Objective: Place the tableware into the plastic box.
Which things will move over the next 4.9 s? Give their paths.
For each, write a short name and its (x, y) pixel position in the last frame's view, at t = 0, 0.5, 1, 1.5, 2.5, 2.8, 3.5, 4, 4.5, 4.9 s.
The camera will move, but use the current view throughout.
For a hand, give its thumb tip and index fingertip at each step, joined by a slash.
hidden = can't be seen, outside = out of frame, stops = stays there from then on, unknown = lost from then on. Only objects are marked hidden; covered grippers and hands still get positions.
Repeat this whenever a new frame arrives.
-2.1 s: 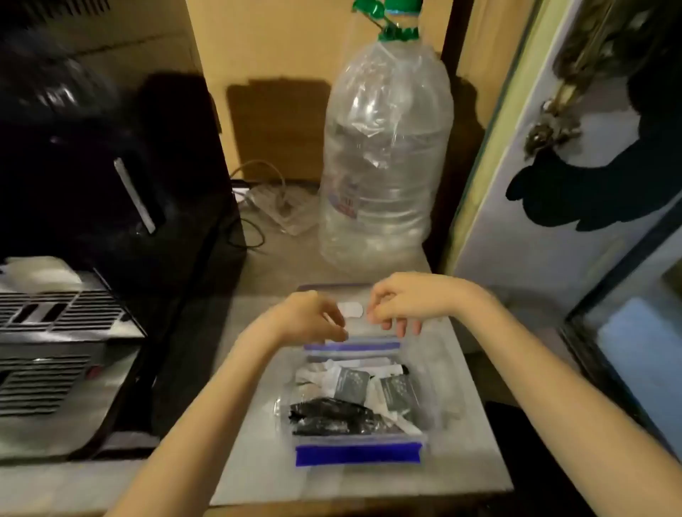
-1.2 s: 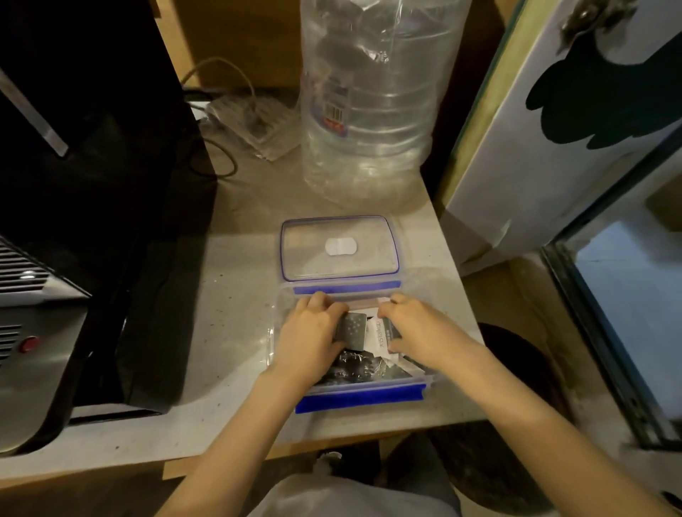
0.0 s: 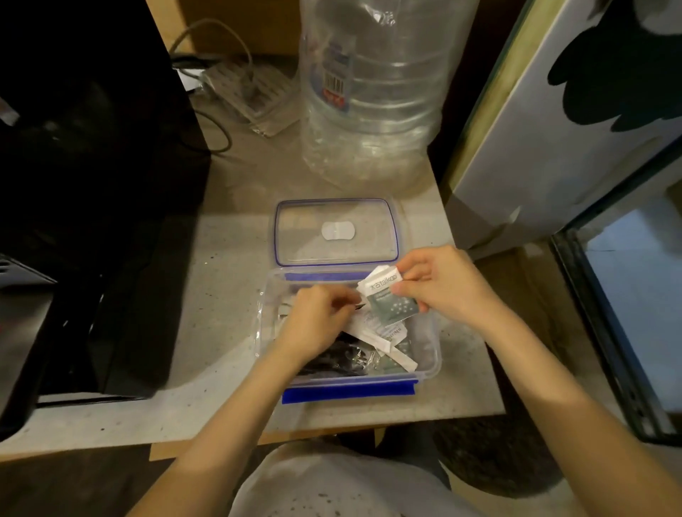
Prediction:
green and white sachets: (388, 296) (404, 320) (409, 321) (386, 329) (400, 319) (400, 320) (384, 340) (390, 347) stops
white paper-wrapped sticks: (368, 336) (370, 338) (358, 330) (355, 326) (363, 335) (358, 307) (355, 302) (343, 308) (343, 308) (347, 305)
left hand: (352, 302)/(361, 292) (376, 318)/(382, 301) (342, 310)/(349, 308) (355, 327)/(362, 320) (363, 339)/(367, 327) (359, 308)/(354, 305) (339, 299)/(344, 294) (328, 308)/(326, 307) (331, 310)/(330, 308) (338, 308)/(334, 306)
right hand: (391, 288)/(389, 275) (403, 311)/(410, 299) (418, 303)/(413, 292) (407, 311)/(395, 300) (404, 303)/(399, 286) (403, 306)/(400, 290) (397, 323)/(389, 321) (359, 299)/(357, 297) (354, 316)/(350, 306) (385, 303)/(379, 311)

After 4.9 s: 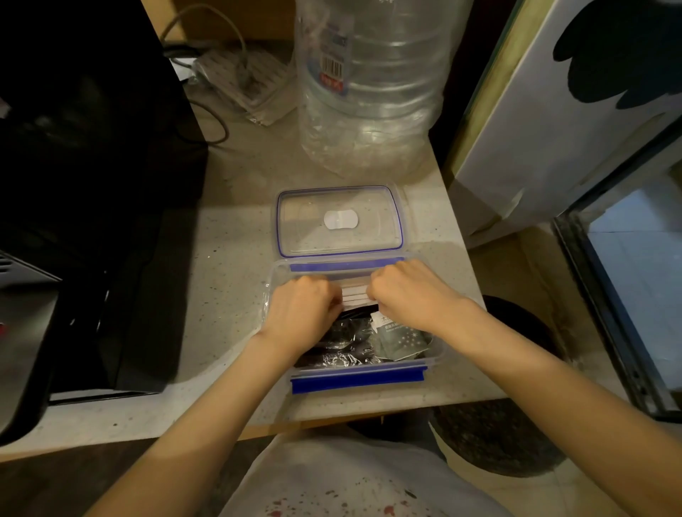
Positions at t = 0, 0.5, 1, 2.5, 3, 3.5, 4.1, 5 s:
left hand: (344, 297)/(340, 296) (327, 290)/(333, 291) (331, 291)/(328, 286) (403, 337)/(390, 303) (403, 339)/(394, 322) (398, 321)/(387, 306) (384, 334)/(385, 302) (389, 329)/(384, 311)
right hand: (391, 291)/(385, 299) (419, 312)/(400, 304) (404, 274)/(382, 269) (402, 341)/(408, 320) (398, 342)/(415, 329) (404, 322)/(402, 322) (404, 311)/(392, 302) (385, 327)/(387, 311)

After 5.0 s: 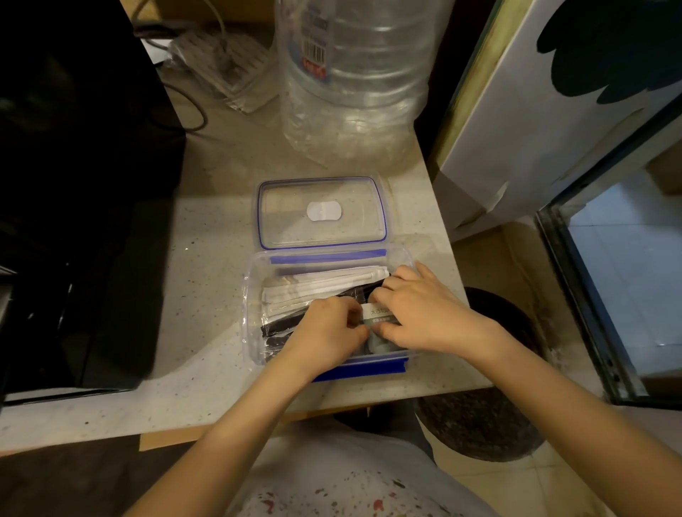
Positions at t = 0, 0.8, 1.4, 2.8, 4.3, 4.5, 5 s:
bundle of black straws: (330, 302) (337, 304) (324, 320) (312, 312) (326, 311) stops
black spoons in clear wrappers: (288, 337) (288, 337) (288, 337) (328, 348) (319, 347) stops
left hand: (370, 322)/(367, 304) (329, 306)/(339, 283) (305, 292)/(310, 292) (357, 353)/(322, 356) (302, 314)/(305, 309) (300, 305)/(300, 310) (296, 285)/(304, 278)
right hand: (367, 320)/(370, 304) (376, 312)/(373, 287) (341, 295)/(339, 289) (313, 316)/(321, 303) (338, 299)/(334, 298) (350, 280)/(344, 280) (381, 312)/(359, 301)

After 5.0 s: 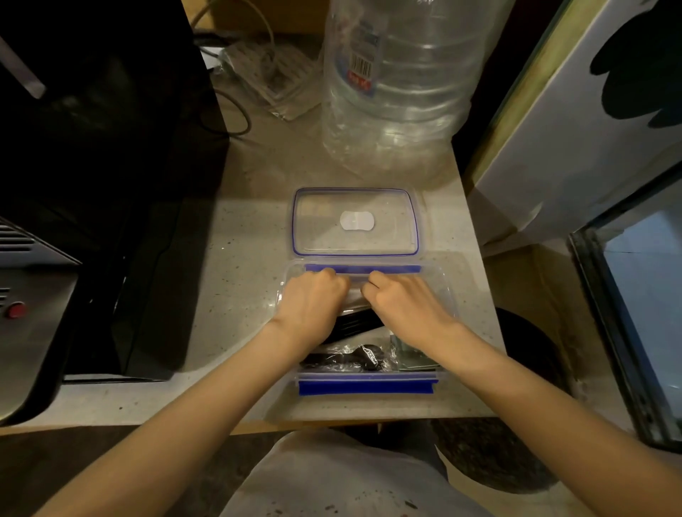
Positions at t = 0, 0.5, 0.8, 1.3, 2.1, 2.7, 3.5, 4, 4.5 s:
white paper-wrapped sticks: (356, 296) (360, 292) (363, 292) (370, 292) (357, 288) stops
left hand: (326, 292)/(334, 286) (321, 288)/(329, 284) (327, 288)/(338, 281) (337, 295)/(347, 282) (313, 290)/(328, 270) (310, 282)/(325, 268) (314, 286)/(323, 282) (315, 293)/(322, 294) (385, 330)/(379, 330)
right hand: (408, 327)/(388, 314) (413, 286)/(405, 266) (405, 302)/(395, 285) (407, 300)/(401, 282) (385, 289)/(376, 283) (396, 311)/(390, 300) (389, 293)/(381, 292) (407, 290)/(394, 294) (427, 334)/(411, 307)

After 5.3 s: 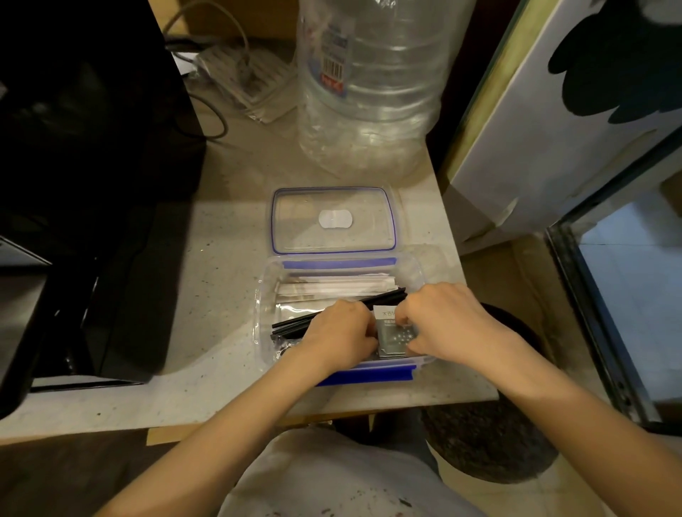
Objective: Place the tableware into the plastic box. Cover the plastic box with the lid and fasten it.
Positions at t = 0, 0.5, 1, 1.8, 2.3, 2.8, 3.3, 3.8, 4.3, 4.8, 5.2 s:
clear lid with blue rim: (335, 220) (335, 220) (335, 220) (334, 218) (335, 206) (351, 220) (352, 286) (348, 303) (348, 308) (348, 304) (349, 310)
left hand: (373, 337)/(370, 343) (326, 326)/(328, 325) (315, 315)/(326, 311) (279, 216)/(265, 207) (260, 206)/(258, 200) (225, 205)/(252, 208) (272, 302)/(257, 280) (270, 325)/(269, 307) (276, 327)/(277, 303) (322, 387)/(327, 332) (328, 388)/(332, 335)
right hand: (401, 331)/(397, 322) (397, 317)/(384, 301) (383, 293)/(375, 296) (398, 221)/(404, 211) (409, 208)/(407, 202) (432, 232)/(431, 211) (428, 282)/(438, 257) (422, 302)/(431, 278) (418, 305)/(421, 281) (372, 387)/(367, 329) (371, 383)/(365, 329)

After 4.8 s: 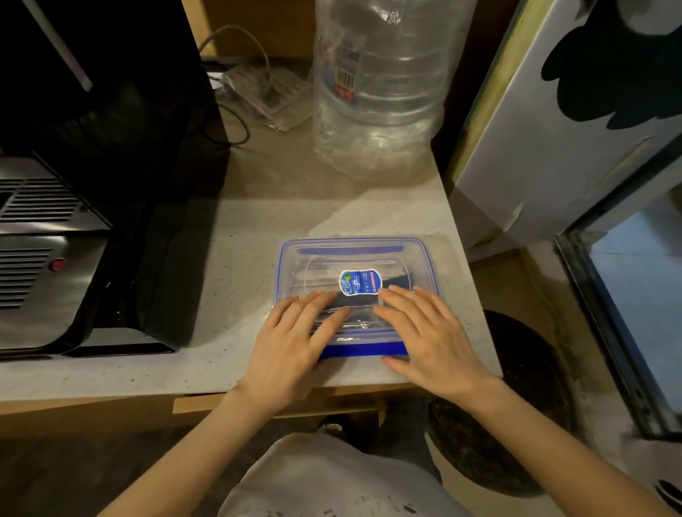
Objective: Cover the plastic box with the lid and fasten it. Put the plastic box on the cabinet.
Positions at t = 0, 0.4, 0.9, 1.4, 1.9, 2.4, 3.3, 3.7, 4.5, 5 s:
clear plastic box with blue latches: (358, 301) (358, 301) (358, 301) (358, 301) (358, 301) (358, 301) (363, 260) (364, 237) (410, 31) hidden
clear lid with blue rim: (359, 284) (360, 285) (359, 284) (361, 282) (360, 290) (360, 287) (365, 250) (364, 220) outside hidden
green and white sachets: (399, 306) (399, 306) (399, 306) (399, 306) (399, 306) (399, 306) (393, 289) hidden hidden hidden
bundle of black straws: (357, 298) (357, 298) (357, 298) (357, 298) (357, 298) (357, 298) (357, 257) (363, 238) hidden hidden
left hand: (335, 362)/(340, 308) (341, 355)/(345, 307) (341, 339)/(345, 307) (343, 261)/(335, 245) (332, 247)/(310, 233) (331, 246)/(320, 235) (336, 263)/(281, 189) (356, 315)/(324, 221) (394, 134)/outside unknown
right hand: (381, 364)/(377, 306) (380, 352)/(375, 305) (386, 336)/(375, 305) (381, 263)/(379, 249) (378, 251)/(387, 228) (381, 248)/(384, 229) (404, 233)/(424, 236) (409, 236)/(414, 235) (432, 128)/(491, 32) unknown

